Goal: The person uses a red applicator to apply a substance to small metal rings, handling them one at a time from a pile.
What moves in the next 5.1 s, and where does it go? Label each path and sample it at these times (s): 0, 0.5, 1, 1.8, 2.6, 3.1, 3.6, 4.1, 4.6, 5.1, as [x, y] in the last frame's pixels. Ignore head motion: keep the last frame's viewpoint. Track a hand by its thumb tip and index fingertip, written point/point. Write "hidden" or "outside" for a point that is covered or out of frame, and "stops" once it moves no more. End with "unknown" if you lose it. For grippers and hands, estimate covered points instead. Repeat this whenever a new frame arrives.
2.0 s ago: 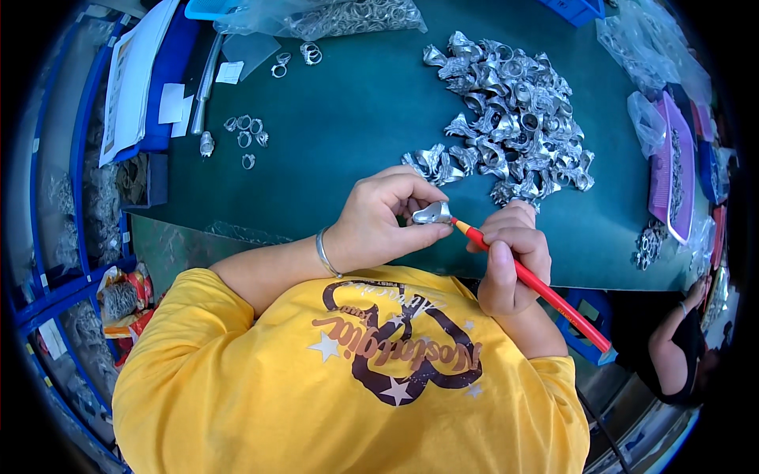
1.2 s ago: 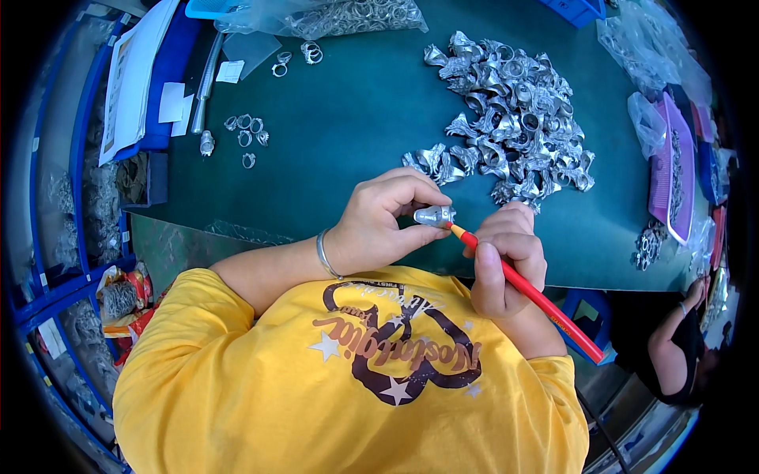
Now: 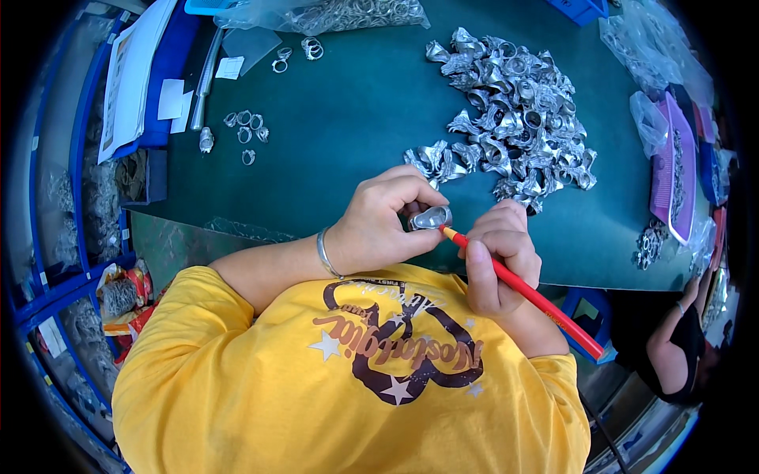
red pencil applicator: [522, 292] [497, 254] [507, 253] [509, 252] [480, 240] [483, 239] [479, 254] [533, 275] [533, 276] [496, 247]
silver metal ring: [432, 218] [445, 201] [466, 188] hidden hidden hidden hidden hidden hidden hidden
silver metal ring: [436, 52] [436, 52] [436, 52] [439, 61] [446, 197] [448, 206] [436, 209] [434, 212] [435, 216] [447, 215]
left hand: [436, 231]/[442, 205] [441, 215]/[449, 176] [444, 207]/[444, 199] [431, 66]/[436, 51] [441, 218]/[446, 176] [445, 228]/[453, 192] [440, 227]/[446, 197] [437, 225]/[442, 200] [438, 231]/[443, 206] [436, 219]/[448, 194]
right hand: [469, 240]/[479, 244] [452, 220]/[481, 196] [480, 214]/[512, 193] [490, 209]/[511, 196] [458, 214]/[482, 195] [467, 215]/[489, 202] [468, 214]/[481, 199] [488, 233]/[488, 228] [482, 238]/[482, 238] [460, 204]/[474, 196]

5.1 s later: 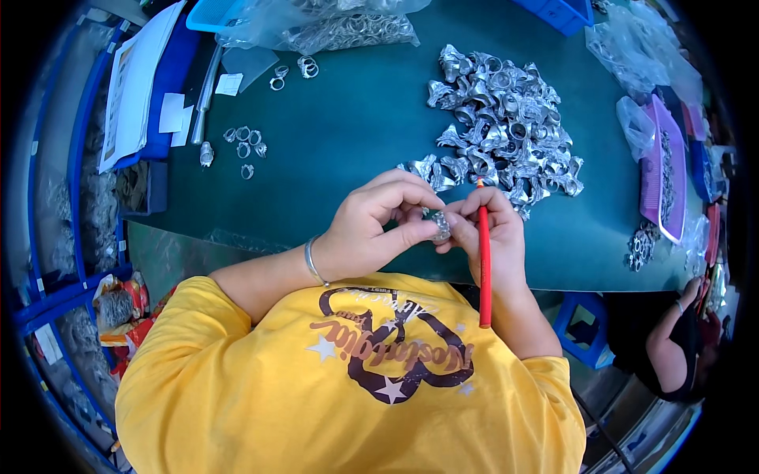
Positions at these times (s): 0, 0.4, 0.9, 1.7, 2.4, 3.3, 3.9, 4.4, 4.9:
red pencil applicator: [485, 255] [483, 256] [513, 263] [465, 244] [538, 272] [503, 259] [500, 261] [521, 262] [503, 237]
silver metal ring: [436, 225] [447, 208] hidden hidden hidden hidden hidden hidden hidden
silver metal ring: hidden hidden hidden [433, 215] [429, 215] [432, 225] [450, 223] hidden hidden
silver metal ring: [449, 137] [449, 137] [449, 137] [449, 137] [449, 137] [449, 137] [449, 137] [449, 137] [447, 161]
left hand: [427, 229]/[437, 205] [444, 226]/[449, 202] outside [436, 225]/[439, 203] [429, 233]/[437, 201] [434, 237]/[433, 201] [434, 221]/[440, 211] outside [445, 174]/[452, 149]
right hand: [450, 215]/[463, 207] [451, 217]/[460, 207] [486, 218]/[498, 212] [446, 215]/[468, 211] [504, 237]/[508, 231] [482, 205]/[476, 192] [463, 227]/[489, 215] [495, 216]/[512, 211] [474, 200]/[491, 184]

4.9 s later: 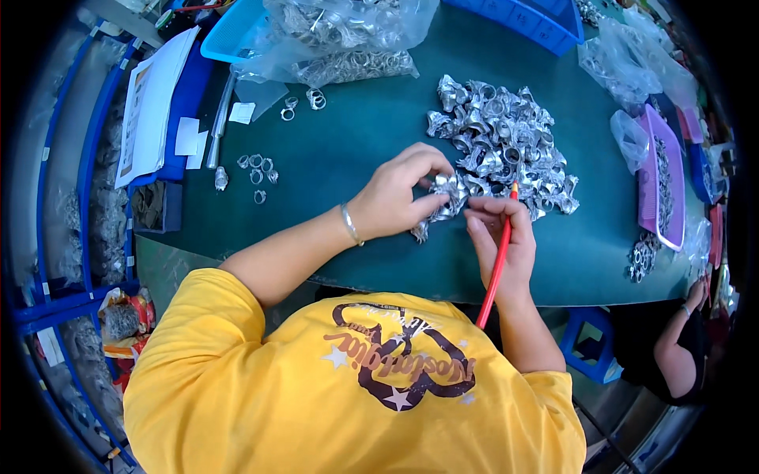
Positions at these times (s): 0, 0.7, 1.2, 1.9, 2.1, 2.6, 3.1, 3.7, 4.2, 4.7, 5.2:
red pencil applicator: [499, 256] [511, 269] [525, 284] [533, 286] [534, 282] [486, 275] [505, 282] [517, 279] [482, 264] [500, 264] [529, 289]
silver metal ring: [444, 186] [433, 229] [432, 238] [434, 238] [434, 240] [444, 232] [450, 208] hidden hidden hidden hidden
left hand: [443, 199]/[448, 174] [434, 248]/[435, 217] [435, 251]/[439, 227] [438, 256]/[442, 225] [437, 257]/[440, 229] [416, 202]/[427, 225] [431, 214]/[424, 206] [416, 213]/[408, 184] [427, 239]/[434, 213] [435, 249]/[441, 213] [432, 242]/[439, 216]
right hand: [471, 222]/[486, 206] [500, 226]/[504, 191] [482, 251]/[486, 250] [492, 255]/[497, 254] [484, 248]/[489, 250] [445, 246]/[466, 226] [474, 233]/[466, 231] [492, 231]/[484, 230] [447, 232]/[461, 218] [454, 234]/[461, 215] [487, 257]/[489, 250]

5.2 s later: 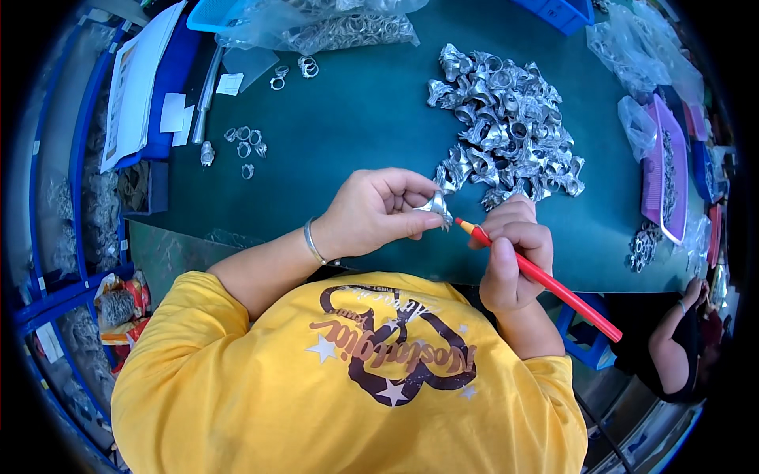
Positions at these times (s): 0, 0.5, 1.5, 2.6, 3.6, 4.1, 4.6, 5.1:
red pencil applicator: [538, 276] [531, 276] [530, 232] [491, 222] [528, 284] [531, 283] [523, 288] [554, 268]
silver metal ring: hidden hidden hidden [438, 190] [444, 203] [443, 206] [443, 211] outside
left hand: [434, 220]/[441, 192] [432, 231]/[437, 199] outside [444, 207]/[450, 177] [439, 224]/[439, 189] [435, 224]/[436, 196] [436, 225]/[441, 204] outside
right hand: [494, 239]/[497, 231] [474, 233]/[480, 233] [502, 205]/[517, 198] [454, 202]/[474, 180] [480, 249]/[499, 247] [483, 242]/[500, 244] [470, 245]/[485, 250] [524, 230]/[528, 229]

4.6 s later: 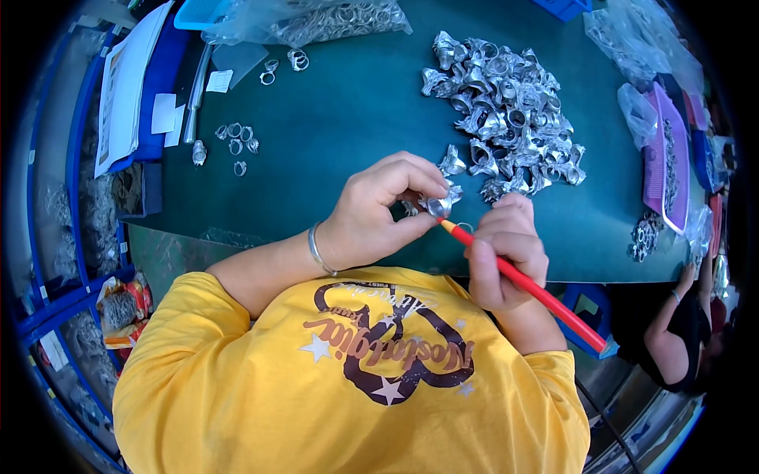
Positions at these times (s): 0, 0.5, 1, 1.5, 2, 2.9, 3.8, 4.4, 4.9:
red pencil applicator: [524, 282] [556, 261] [556, 254] [537, 249] [521, 280] [515, 283] [529, 284] [515, 285] [478, 249]
silver metal ring: [440, 203] outside hidden hidden hidden hidden hidden hidden hidden
silver metal ring: [451, 161] [451, 161] [451, 161] [429, 186] [424, 204] [419, 214] [419, 206] [416, 213] [428, 207]
right hand: [469, 238]/[485, 242] [524, 222]/[529, 221] [522, 218]/[528, 215] [490, 208]/[510, 203] [465, 234]/[484, 236] [455, 235]/[474, 238] [476, 236]/[492, 241] [457, 236]/[473, 238] [429, 229]/[465, 202]

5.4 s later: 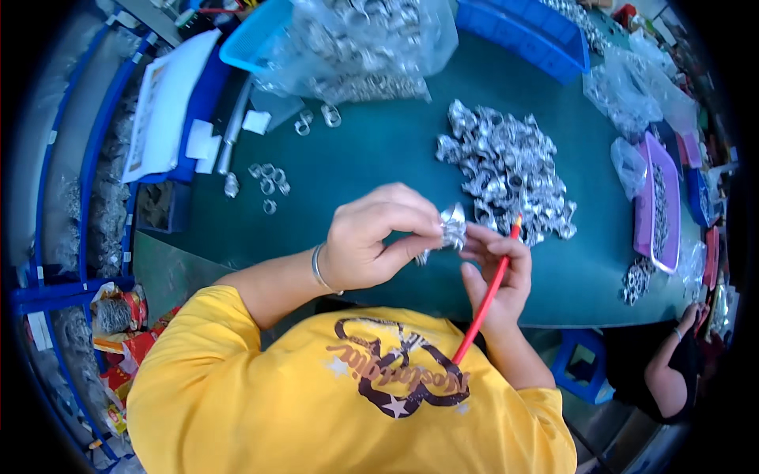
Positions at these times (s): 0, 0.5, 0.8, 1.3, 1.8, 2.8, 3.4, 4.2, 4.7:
red pencil applicator: [489, 292] [501, 294] [465, 268] [471, 271] [516, 316] [519, 315] [520, 315] [521, 298] [478, 286]
silver metal ring: [444, 232] [444, 232] [444, 232] [439, 252] [431, 256] [432, 259] [436, 254] [435, 258] [442, 259]
left hand: [434, 239]/[435, 226] outside outside [441, 270]/[451, 239] [437, 276]/[446, 244] [438, 280]/[449, 246] [439, 270]/[445, 239] [436, 275]/[445, 243] [441, 281]/[448, 242]
right hand: [462, 267]/[490, 248] [486, 261]/[505, 251] [463, 250]/[468, 239] [457, 253]/[471, 254] [483, 287]/[481, 279] [485, 279]/[484, 276] [488, 282]/[486, 277] [484, 266]/[481, 262] [460, 262]/[488, 254]

